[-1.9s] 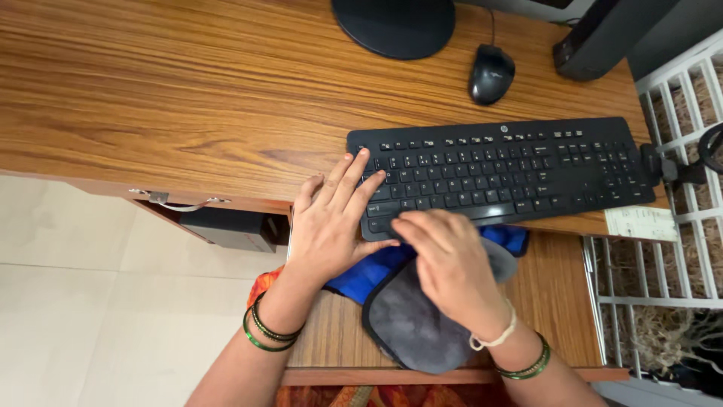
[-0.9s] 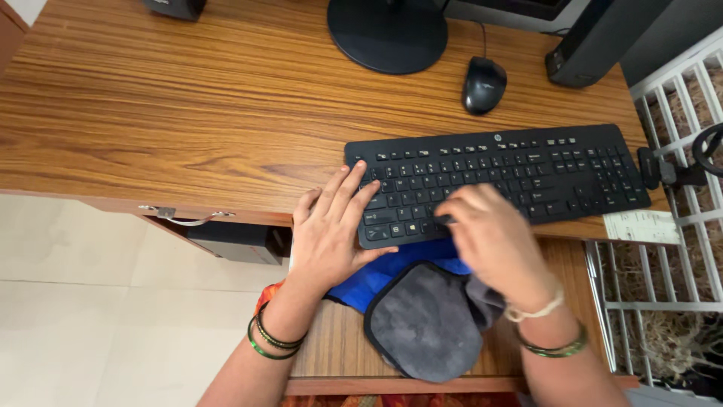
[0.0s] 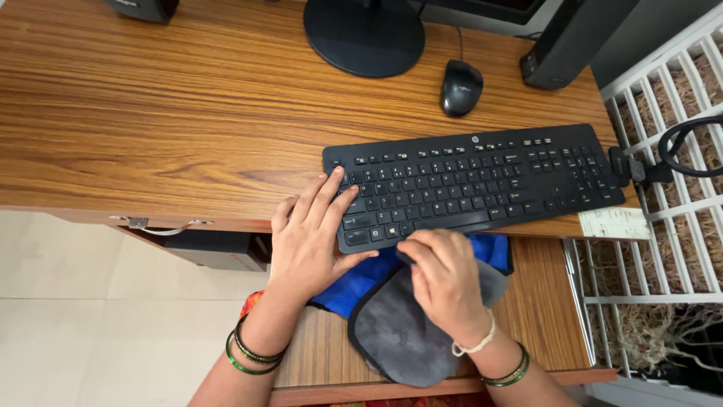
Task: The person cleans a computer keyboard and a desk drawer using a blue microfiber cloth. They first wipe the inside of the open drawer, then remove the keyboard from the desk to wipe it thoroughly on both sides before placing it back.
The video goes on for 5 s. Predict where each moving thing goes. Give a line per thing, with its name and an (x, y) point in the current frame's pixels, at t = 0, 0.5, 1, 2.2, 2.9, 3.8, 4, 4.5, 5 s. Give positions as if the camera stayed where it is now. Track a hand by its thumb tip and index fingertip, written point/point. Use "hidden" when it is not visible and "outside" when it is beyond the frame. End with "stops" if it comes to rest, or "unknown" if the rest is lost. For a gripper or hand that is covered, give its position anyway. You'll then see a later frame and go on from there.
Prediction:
blue and grey microfiber cloth: (401, 303) (405, 301) (405, 300) (431, 289) (431, 298) (395, 318) (391, 322) (398, 307) (392, 312)
left hand: (378, 254)/(352, 186) (378, 253)/(352, 186) (379, 253)/(352, 186) (368, 254)/(351, 190) (365, 253)/(349, 196) (360, 256)/(334, 191) (358, 252)/(331, 188) (367, 261)/(333, 189) (366, 260)/(335, 188)
right hand: (417, 261)/(409, 245) (437, 244)/(427, 232) (473, 236)/(467, 224) (561, 208)/(555, 197) (502, 202)/(490, 198) (359, 235)/(349, 228) (343, 235)/(330, 222) (390, 211)/(383, 197) (372, 217)/(365, 205)

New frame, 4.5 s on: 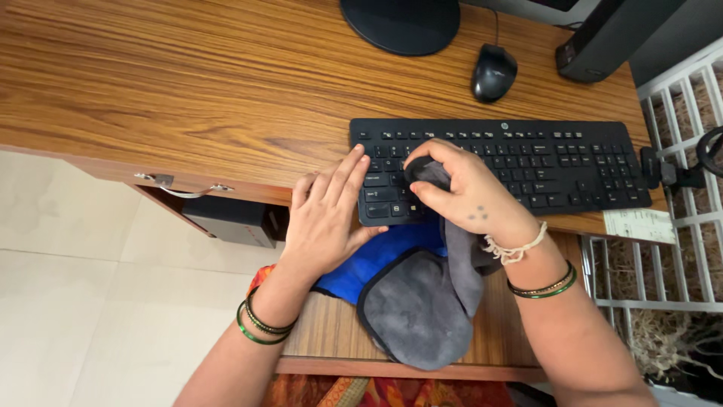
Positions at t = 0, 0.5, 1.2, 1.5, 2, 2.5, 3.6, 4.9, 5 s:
blue and grey microfiber cloth: (416, 280) (410, 284) (429, 278) (433, 278) (481, 276) (480, 276) (427, 283) (440, 276) (443, 276)
left hand: (386, 234)/(361, 157) (386, 233)/(362, 157) (384, 227)/(373, 165) (384, 229)/(373, 166) (384, 228)/(374, 166) (382, 230)/(374, 165) (384, 231)/(355, 158) (382, 229)/(364, 162) (385, 231)/(364, 160)
right hand: (416, 185)/(410, 170) (398, 188)/(391, 176) (505, 189)/(493, 183) (522, 187)/(508, 181) (583, 169)/(576, 162) (546, 169)/(538, 165) (398, 176)/(398, 173) (540, 164)/(534, 156) (559, 162)/(555, 153)

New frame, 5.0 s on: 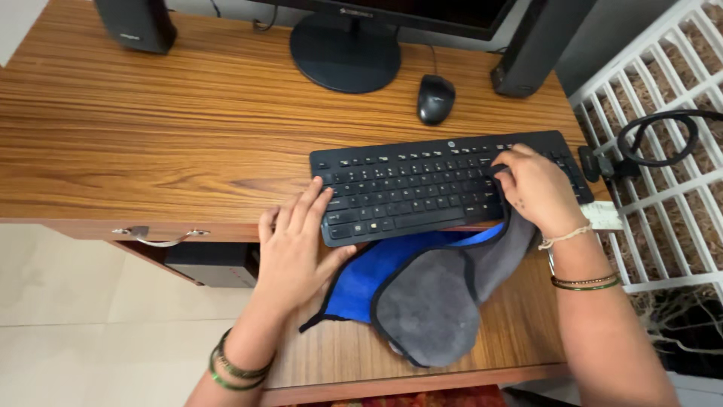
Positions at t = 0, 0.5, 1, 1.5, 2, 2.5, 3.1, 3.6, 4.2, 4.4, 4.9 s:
blue and grey microfiber cloth: (418, 288) (421, 287) (425, 279) (436, 282) (451, 289) (461, 288) (468, 287) (473, 287) (476, 287) stops
left hand: (354, 252)/(326, 190) (411, 242)/(386, 158) (412, 237)/(388, 160) (416, 240)/(390, 162) (506, 223)/(487, 168) (498, 231)/(488, 172) (503, 231)/(492, 173) (506, 231)/(494, 172) (507, 230)/(496, 172) (509, 230)/(498, 172) (503, 233)/(488, 176)
right hand: (500, 170)/(496, 163) (418, 213)/(417, 193) (478, 232)/(477, 210) (548, 234)/(543, 210) (557, 211)/(543, 186) (521, 198)/(512, 177) (518, 172)/(524, 167) (507, 151)/(515, 148) (514, 160)/(525, 157) (528, 171)/(538, 167) (492, 168)/(485, 156)

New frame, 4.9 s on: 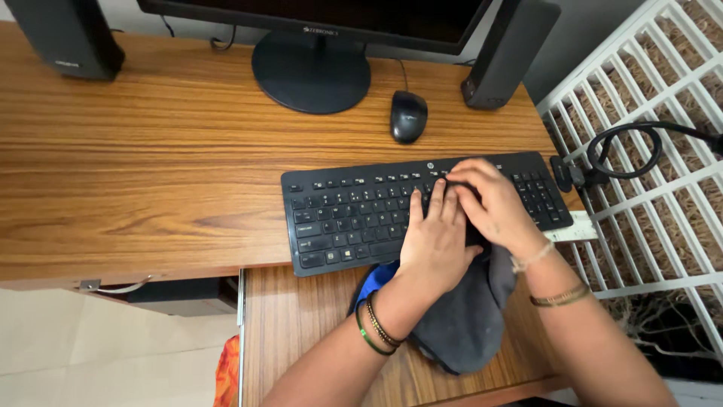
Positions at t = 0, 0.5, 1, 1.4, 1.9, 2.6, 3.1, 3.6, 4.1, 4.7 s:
right hand: (461, 187)/(454, 176) (451, 172)/(449, 164) (465, 163)/(470, 160) (470, 161)/(470, 161) (463, 173)/(465, 168) (467, 174)/(470, 172) (453, 171)/(456, 169) (444, 168)/(445, 164) (444, 172)/(445, 169) (433, 171)/(435, 166)

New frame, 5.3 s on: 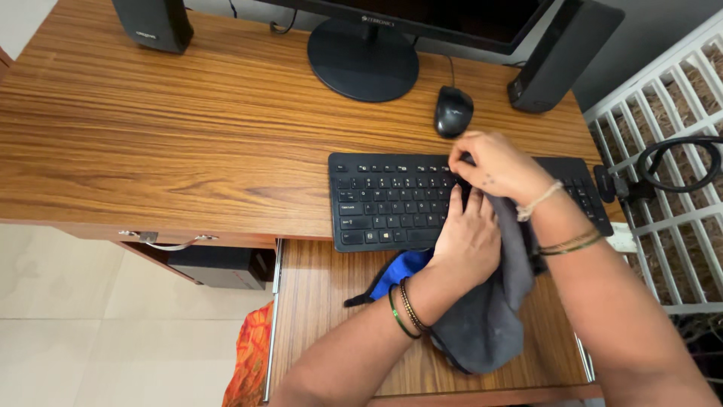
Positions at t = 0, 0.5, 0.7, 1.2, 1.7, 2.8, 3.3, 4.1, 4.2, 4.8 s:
blue and grey microfiber cloth: (478, 296) (479, 295) (474, 297) (472, 296) (464, 296) (462, 286) (458, 289) (457, 281) (454, 280) (451, 282)
left hand: (494, 236)/(491, 204) (493, 237)/(487, 209) (481, 252)/(474, 209) (471, 253)/(426, 174) (470, 250)/(427, 174) (473, 245)/(428, 177) (465, 246)/(429, 179) (460, 245)/(432, 187) (454, 244)/(432, 192) (445, 237)/(435, 193)
right hand: (458, 165)/(458, 161) (456, 165)/(457, 162) (454, 163)/(457, 158) (463, 172)/(460, 162) (445, 169)/(443, 166) (455, 156)/(452, 151) (435, 165)/(432, 159) (421, 160)/(419, 154) (415, 159)/(413, 154) (404, 161)/(405, 156)

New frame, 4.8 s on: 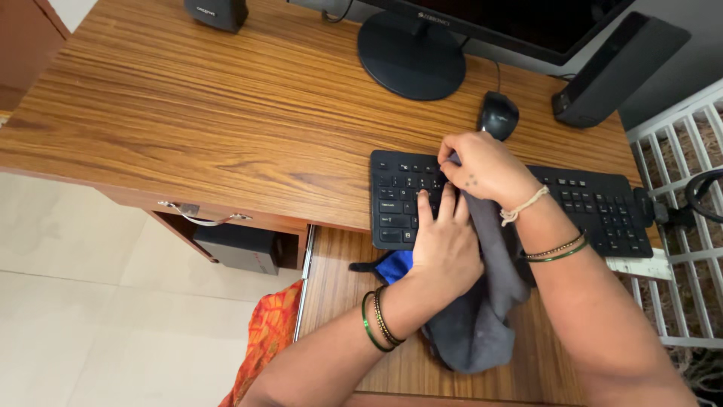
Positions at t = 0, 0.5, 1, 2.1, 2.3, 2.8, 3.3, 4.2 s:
blue and grey microfiber cloth: (477, 292) (469, 288) (456, 290) (437, 288) (436, 290) (445, 301) (440, 294) (450, 301)
left hand: (476, 246)/(471, 200) (455, 238)/(436, 205) (425, 214)/(386, 156) (422, 216)/(362, 153) (419, 218)/(363, 153) (426, 214)/(389, 156) (420, 215)/(390, 157) (475, 222)/(456, 167)
right hand: (444, 164)/(445, 159) (440, 167)/(441, 164) (421, 161)/(423, 158) (397, 149)/(399, 145) (383, 151)/(383, 148) (456, 187)/(443, 179) (426, 183)/(416, 174) (478, 187)/(480, 182)

